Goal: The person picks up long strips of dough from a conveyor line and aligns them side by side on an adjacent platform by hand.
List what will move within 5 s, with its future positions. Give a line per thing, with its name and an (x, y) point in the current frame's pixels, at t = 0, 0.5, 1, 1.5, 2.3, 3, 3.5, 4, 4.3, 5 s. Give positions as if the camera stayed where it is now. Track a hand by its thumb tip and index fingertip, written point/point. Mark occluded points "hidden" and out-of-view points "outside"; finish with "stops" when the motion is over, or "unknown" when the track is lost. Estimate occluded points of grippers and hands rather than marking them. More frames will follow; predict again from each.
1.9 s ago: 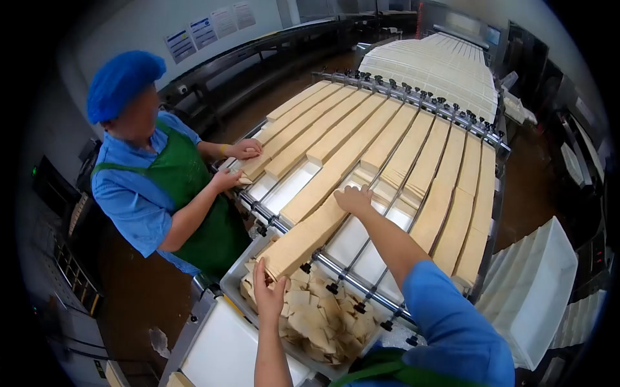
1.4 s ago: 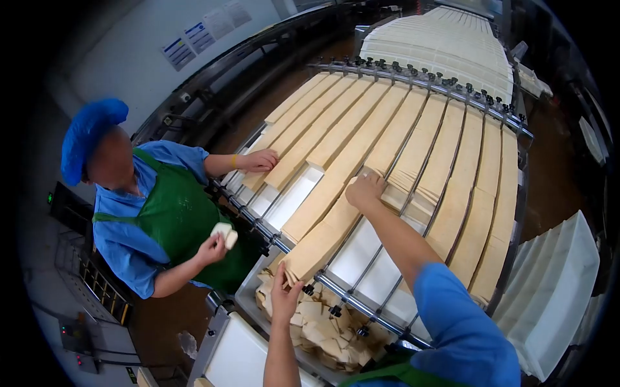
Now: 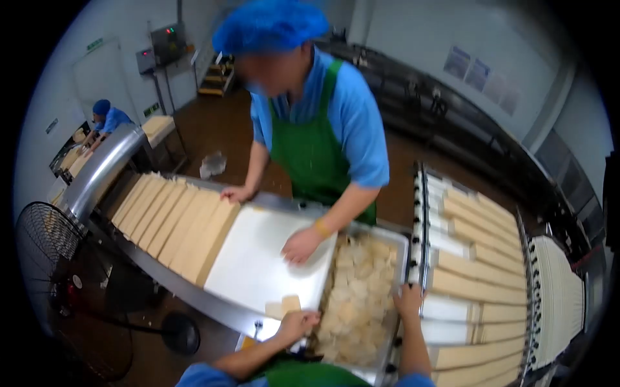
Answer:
long dough strip: (206, 237) (206, 237) (210, 232) (212, 232) (280, 255) (425, 329) (449, 333) (446, 334) (448, 335) (464, 332)
long dough strip: (192, 230) (192, 230) (192, 230) (192, 230) (192, 230) (192, 230) (192, 230) (192, 230) (192, 230) (223, 241)
left hand: (317, 321)/(316, 315) (238, 290)/(239, 284) (197, 271)/(180, 258) (203, 264)/(185, 253) (243, 287)/(235, 263) (391, 337)/(409, 311) (417, 334)/(432, 319) (408, 327)/(418, 311) (330, 296)/(326, 277) (213, 279)/(194, 265)
right hand: (395, 293)/(402, 285) (400, 290)/(404, 287) (301, 287)/(303, 278) (220, 224)/(230, 209) (287, 232)/(312, 228) (458, 326)/(458, 334) (480, 326)/(480, 333) (478, 324)/(488, 332) (468, 318)/(482, 319) (290, 257)/(304, 244)

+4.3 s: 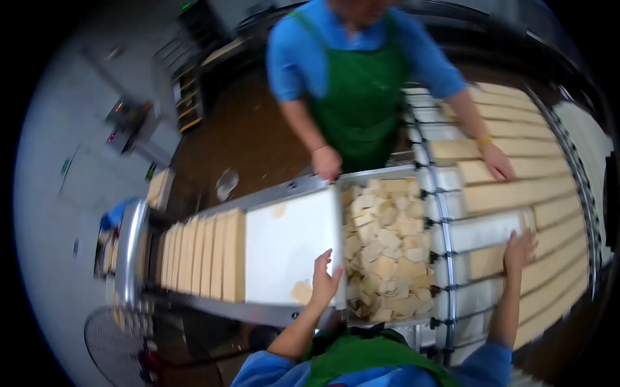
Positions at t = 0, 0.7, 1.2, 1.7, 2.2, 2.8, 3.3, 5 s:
long dough strip: (496, 260) (518, 253) stops
long dough strip: (233, 256) (248, 251) (251, 253) (293, 254) (408, 248) (486, 229) (500, 226) (518, 227)
left hand: (342, 268)/(330, 251) (248, 290)/(228, 286) (247, 286)/(228, 282) (273, 291)/(257, 274) (362, 273)/(350, 241) (444, 248)/(448, 224) (457, 244)/(461, 223) (336, 299)/(326, 291)
right hand: (512, 234)/(529, 230) (296, 243)/(303, 225) (225, 226)/(231, 211) (286, 226)/(308, 209) (453, 227)/(483, 232) (524, 210)/(525, 221) (529, 216)/(533, 218) (416, 250)/(419, 254)

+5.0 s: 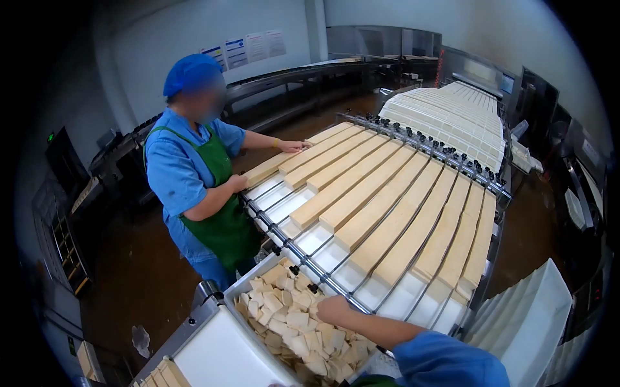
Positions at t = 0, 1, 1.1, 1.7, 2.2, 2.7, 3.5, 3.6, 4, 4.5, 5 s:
long dough strip: hidden outside outside outside outside outside outside outside outside outside (261, 363)
left hand: outside/(281, 386) outside/(296, 380) (298, 386)/(296, 379) (301, 386)/(298, 377) outside/(299, 384) outside/(300, 385) outside outside outside outside outside
right hand: (319, 312)/(326, 312) (321, 305)/(327, 308) (319, 302)/(327, 305) (319, 299)/(327, 301) (317, 300)/(326, 300) (318, 298)/(326, 298) (263, 373)/(261, 371) outside outside/(179, 384) (169, 377)/(169, 361) (268, 339)/(292, 319)

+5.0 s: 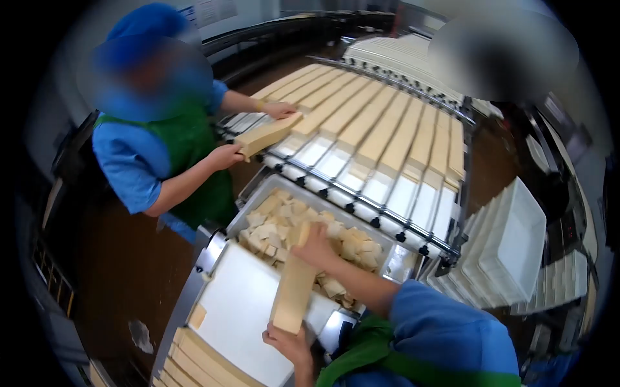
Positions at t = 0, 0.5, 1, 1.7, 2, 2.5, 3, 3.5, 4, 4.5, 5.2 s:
long dough strip: (295, 279) (444, 233) (448, 216) (446, 207) (447, 202) (448, 197) (442, 204) (448, 197) (455, 189) stops
long dough strip: hidden hidden hidden (227, 369) (227, 369) (227, 369) (227, 369) (227, 369) (215, 361) (214, 356) (310, 258)
left hand: (300, 325)/(273, 322) (426, 286)/(433, 276) (439, 268)/(448, 257) (453, 231)/(445, 233) (450, 238)/(447, 235) (449, 237)/(443, 230) (390, 245)/(384, 226) (278, 363)/(263, 375) (272, 375)/outside (275, 371)/outside (308, 310)/(279, 307)
right hand: (296, 249)/(314, 224) (448, 197)/(451, 197) (450, 184)/(450, 183) (428, 185)/(429, 161) (432, 181)/(432, 174) (434, 170)/(431, 154) (421, 162)/(418, 148) (367, 174)/(360, 172) (251, 342)/(240, 329) (192, 345)/(182, 325) (312, 228)/(330, 204)

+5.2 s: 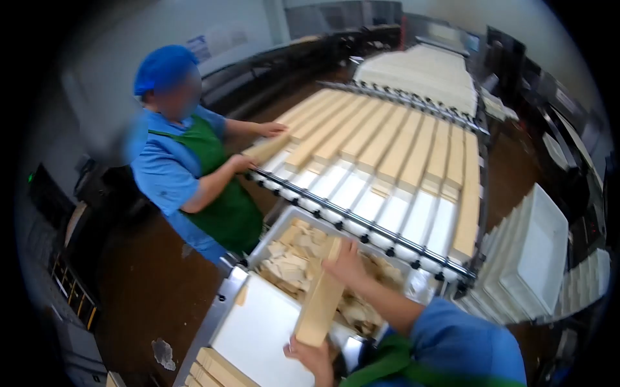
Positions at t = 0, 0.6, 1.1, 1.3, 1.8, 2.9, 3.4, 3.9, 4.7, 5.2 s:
long dough strip: (322, 292) (448, 232) (449, 216) (448, 213) (453, 195) (446, 202) stops
long dough strip: hidden hidden hidden hidden outside outside outside (235, 385) (277, 336) (393, 248)
left hand: (322, 338)/(295, 335) (443, 290)/(434, 266) (444, 266)/(439, 247) (439, 259)/(440, 238) (388, 269)/(374, 252) outside outside outside (301, 374)/(277, 377) (377, 293)/(356, 274)
right hand: (325, 262)/(343, 237) (444, 200)/(448, 202) (447, 190)/(450, 189) (443, 191)/(444, 184) (435, 245)/(424, 232) (372, 318)/(355, 308) outside (227, 382)/(214, 367) (260, 319)/(259, 291) (407, 211)/(421, 203)

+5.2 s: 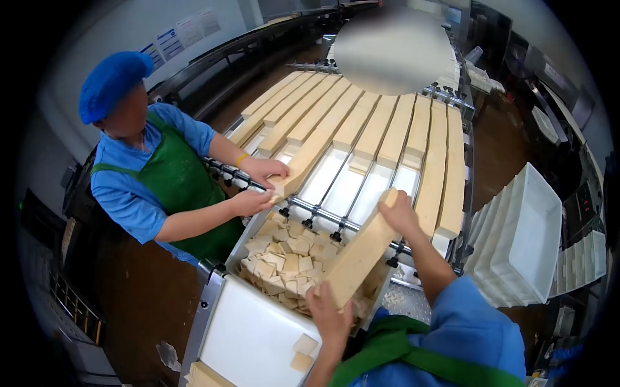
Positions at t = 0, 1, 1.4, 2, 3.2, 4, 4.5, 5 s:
long dough strip: (363, 252) (403, 191) (398, 199) (402, 184) stops
long dough strip: hidden hidden outside outside outside (237, 383) (260, 332) (299, 225)
small square dough scraps: (303, 352) (303, 352) (303, 352) (322, 315) hidden hidden hidden hidden
left hand: (347, 302)/(322, 284) (389, 235)/(387, 214) (349, 268)/(331, 254) (319, 328)/(303, 332) outside outside (276, 368)/(251, 370) (291, 270)/(261, 258)
right hand: (380, 206)/(398, 195) (403, 162)/(415, 151) (390, 175)/(398, 157) (343, 241)/(336, 220) (276, 352)/(269, 350) (202, 377)/(193, 362) (240, 312)/(248, 283) (310, 180)/(329, 164)

